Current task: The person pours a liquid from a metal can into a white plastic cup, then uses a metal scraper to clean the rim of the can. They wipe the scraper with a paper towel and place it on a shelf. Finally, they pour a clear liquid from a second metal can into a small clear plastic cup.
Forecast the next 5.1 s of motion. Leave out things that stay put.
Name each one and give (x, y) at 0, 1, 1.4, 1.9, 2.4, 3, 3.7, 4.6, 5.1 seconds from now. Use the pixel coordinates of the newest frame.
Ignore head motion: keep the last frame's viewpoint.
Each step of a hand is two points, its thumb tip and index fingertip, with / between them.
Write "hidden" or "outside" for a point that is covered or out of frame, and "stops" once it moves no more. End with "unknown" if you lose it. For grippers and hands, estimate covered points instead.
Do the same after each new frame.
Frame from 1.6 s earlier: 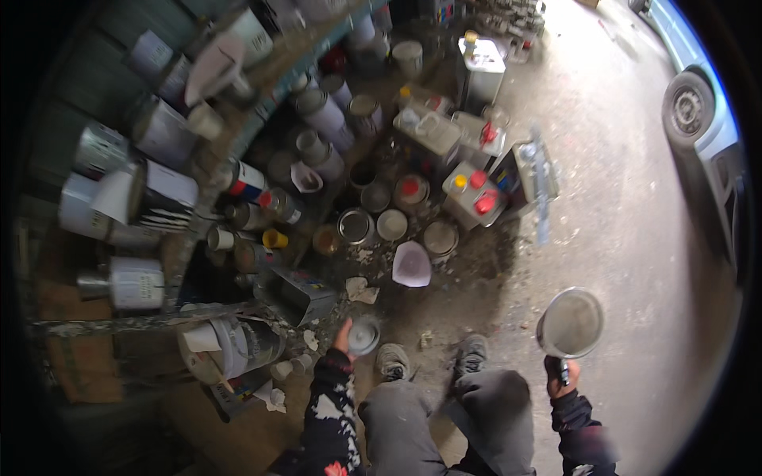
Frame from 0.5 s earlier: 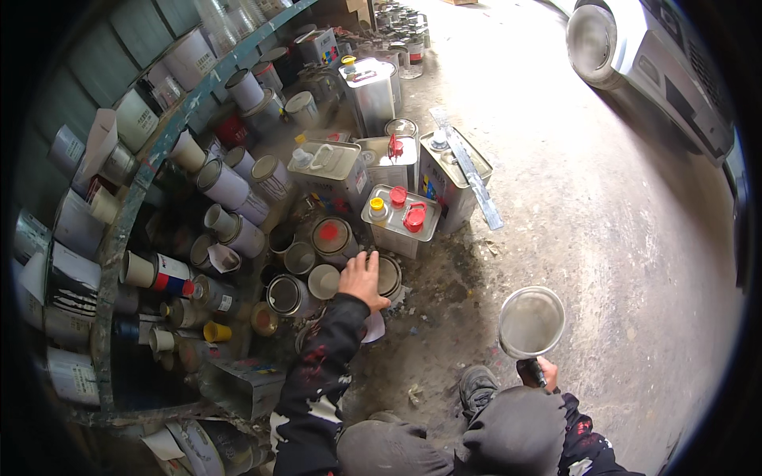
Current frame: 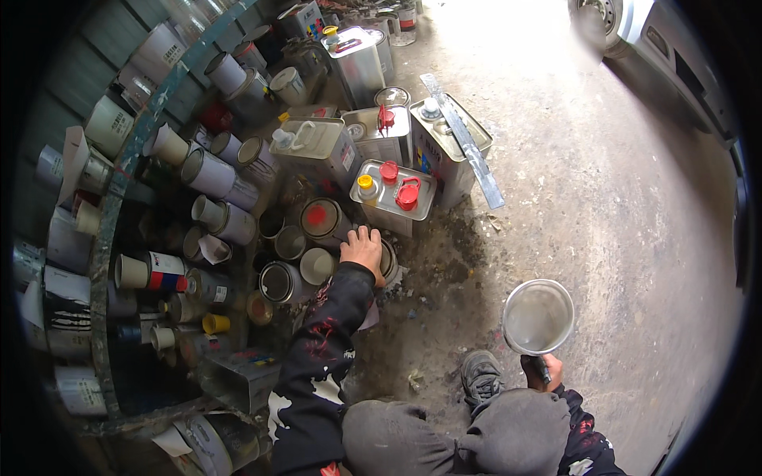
spray gun with white plastic cup: (538, 324) (459, 245) (432, 233) (398, 228) (367, 227) (354, 222) (394, 227) (444, 300) (506, 311)
round metal paint can lid: (381, 258) (342, 370) (343, 392) (345, 394) (344, 395) (340, 397) (337, 399) (354, 270) (376, 258)
left hand: (377, 280)/(371, 237) (345, 387)/(320, 358) (344, 407)/(323, 383) (346, 412)/(326, 384) (344, 411)/(328, 383) (342, 413)/(325, 384) (340, 413)/(323, 385) (371, 292)/(338, 243) (384, 281)/(366, 233)
right hand: (525, 359)/(528, 352) (503, 277)/(513, 274) (497, 244)/(503, 244) (442, 221)/(454, 220) (407, 208)/(424, 207) (401, 202)/(417, 199) (443, 219)/(453, 220) (470, 319)/(468, 304) (510, 348)/(513, 338)

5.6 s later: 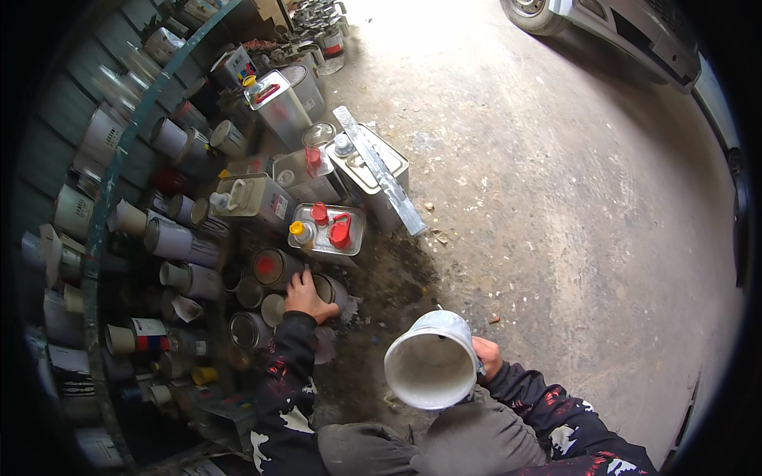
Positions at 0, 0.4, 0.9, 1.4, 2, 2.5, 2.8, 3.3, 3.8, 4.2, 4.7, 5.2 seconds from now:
spray gun with white plastic cup: (436, 359) (434, 360) (420, 341) (305, 372) (298, 438) (312, 472) (321, 470) (292, 460) (355, 420) (344, 423) (344, 416) (364, 413)
round metal paint can lid: (319, 289) (312, 274) (304, 276) stops
small round paint can: (329, 294) (322, 279) (313, 280) stops
long flat metal scraper stick: (381, 170) (381, 170) (381, 170) (381, 170) (409, 155) (191, 336) (234, 412) (222, 412) (210, 410) stops
rectangular metal solvent can with clear spout: (371, 174) (371, 174) (371, 174) (371, 174) (371, 174) (371, 174) (371, 174) (371, 174) (388, 169) (428, 205) (339, 424) outside
left hand: (332, 305)/(306, 269) (325, 289)/(299, 256) (317, 297)/(312, 289) (345, 373)/(354, 364) (321, 451)/(325, 446) (317, 467)/(316, 458) (317, 472)/(314, 462) (314, 430)/(313, 420) (357, 435)/(352, 424) (341, 442)/(338, 432) (344, 434)/(340, 425) (357, 431)/(360, 429)
right hand: (459, 359)/(456, 341) (457, 364)/(451, 347) (443, 362)/(439, 347) (368, 387)/(350, 364) (394, 150)/(406, 146) (194, 359)/(205, 360) (218, 413)/(229, 407) (345, 256)/(379, 211) (398, 178)/(423, 146) (445, 196)/(465, 142) (440, 431)/(316, 370) outside/(269, 456)

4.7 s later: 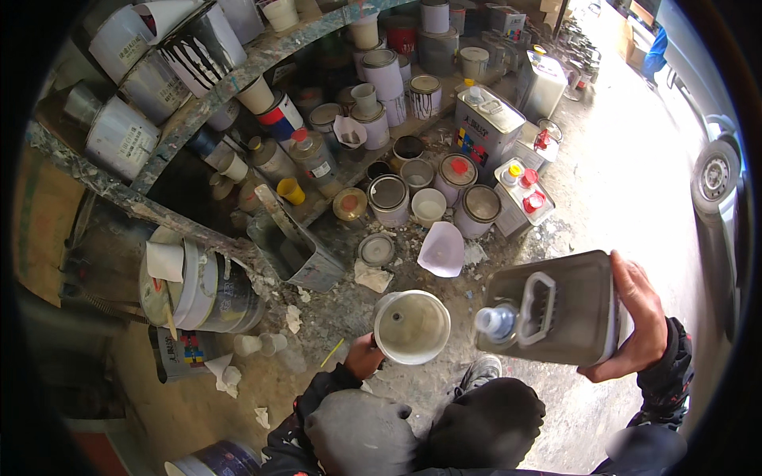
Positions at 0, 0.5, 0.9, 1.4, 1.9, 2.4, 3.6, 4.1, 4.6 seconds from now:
spray gun with white plastic cup: (410, 328) (417, 340) (420, 341) (409, 342) (372, 344) (352, 340) (305, 184) (297, 197) (293, 198)
rectangular metal solvent can with clear spout: (552, 309) (548, 349) (548, 351) (541, 321) (588, 228) (573, 222) stops
left hand: (392, 343)/(395, 333) (397, 350)/(397, 350) (398, 351)/(400, 348) (404, 346)/(406, 342) (393, 344)/(395, 336) (379, 352)/(380, 340) (320, 438)/(302, 418) (323, 436)/(309, 421) (327, 425)/(315, 414)
right hand: (589, 363)/(612, 252) (556, 401)/(562, 286) (549, 406)/(552, 288) (576, 380)/(607, 264) (604, 221)/(631, 209) (574, 232)/(603, 240) (333, 242)/(334, 261) (321, 269)/(330, 265) (316, 252)/(332, 264)

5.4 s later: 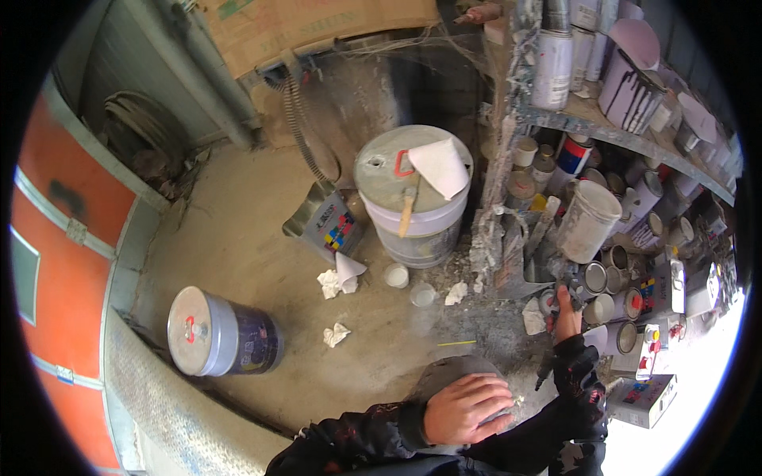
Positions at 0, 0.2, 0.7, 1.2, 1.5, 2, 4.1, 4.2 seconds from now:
spray gun with white plastic cup: (581, 234) (581, 238) (533, 223) (547, 226) (562, 249) (577, 263) (604, 283) (594, 276)
round grey spray gun cup lid: (552, 304) (552, 304) (552, 304) (552, 304) (552, 304) (548, 315) (624, 254) (610, 243)
left hand: (508, 415)/(509, 402) (503, 411)/(507, 398) (502, 392)/(508, 381) (495, 323)/(492, 330) (522, 305)/(523, 314) (524, 329)/(523, 331) (525, 395)/(519, 354) (506, 401)/(499, 366)
right hand: (564, 286)/(558, 289) (562, 285)/(553, 300) (524, 279)/(521, 287) (544, 295)/(536, 291) (560, 321)/(559, 308) (575, 334)/(576, 318) (563, 337)/(562, 333) (561, 340)/(561, 336)

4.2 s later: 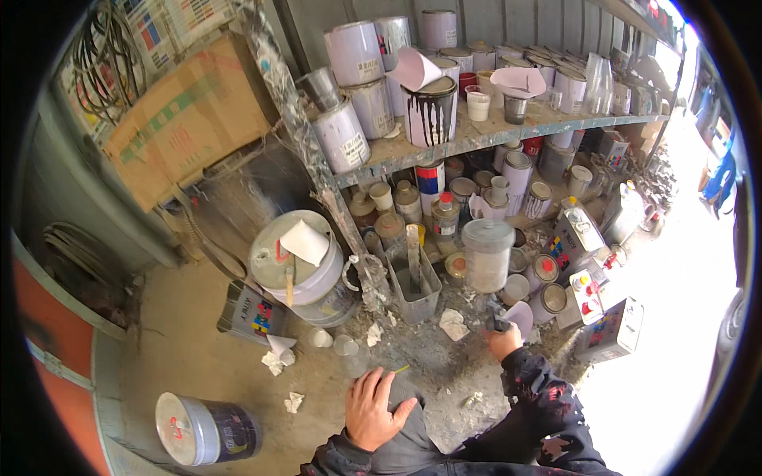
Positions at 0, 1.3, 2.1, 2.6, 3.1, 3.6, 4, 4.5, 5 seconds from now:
spray gun with white plastic cup: (488, 267) (445, 247) (421, 328) (428, 299) (450, 285) (471, 265) (462, 257) (455, 253) (446, 234)
round grey spray gun cup lid: (488, 233) (442, 212) (417, 312) (408, 274) (329, 308) (309, 372) (315, 397) stops
left hand: (416, 399)/(392, 374) (391, 398)/(376, 378) (410, 352)/(441, 286) (417, 267)/(399, 246) (286, 287)/(342, 282) (282, 365)/(317, 360) (292, 390)/(328, 387) stops
right hand: (484, 332)/(483, 329) (453, 315)/(455, 316) (444, 358)/(438, 332) (450, 343)/(456, 313) (474, 331)/(475, 305) (523, 288)/(521, 261) (517, 246)/(511, 226) (510, 273)/(509, 250) (453, 304)/(455, 312)

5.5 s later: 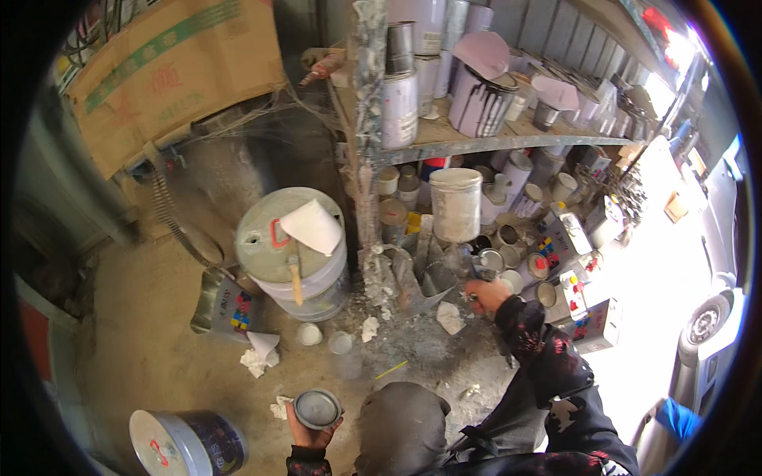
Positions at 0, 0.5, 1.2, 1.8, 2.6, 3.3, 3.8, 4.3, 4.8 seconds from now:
spray gun with white plastic cup: (458, 219) (458, 225) (452, 259) (438, 306) (463, 236) (381, 257) (397, 254) (397, 254) (407, 252)
round grey spray gun cup lid: (317, 408) (240, 273) (245, 253) stops
crumpled white paper towel: (255, 362) (255, 362) (255, 362) (255, 362) (255, 362) (255, 362) (255, 362) (251, 360) (267, 387)
left hand: (281, 401)/(320, 392) (210, 274)/(229, 264) (218, 253)/(233, 256) (219, 254)/(236, 261) (416, 426)/(391, 396) (407, 425)/(388, 397) (368, 407)/(353, 390) (260, 370)/(257, 366) (257, 399)/(263, 396)
right hand: (465, 292)/(469, 296) (463, 274)/(463, 289) (448, 307)/(454, 292) (441, 328)/(450, 305) (454, 288)/(450, 300) (383, 314)/(395, 301) (418, 338)/(424, 314) (475, 321)/(478, 321) (440, 245)/(443, 221)

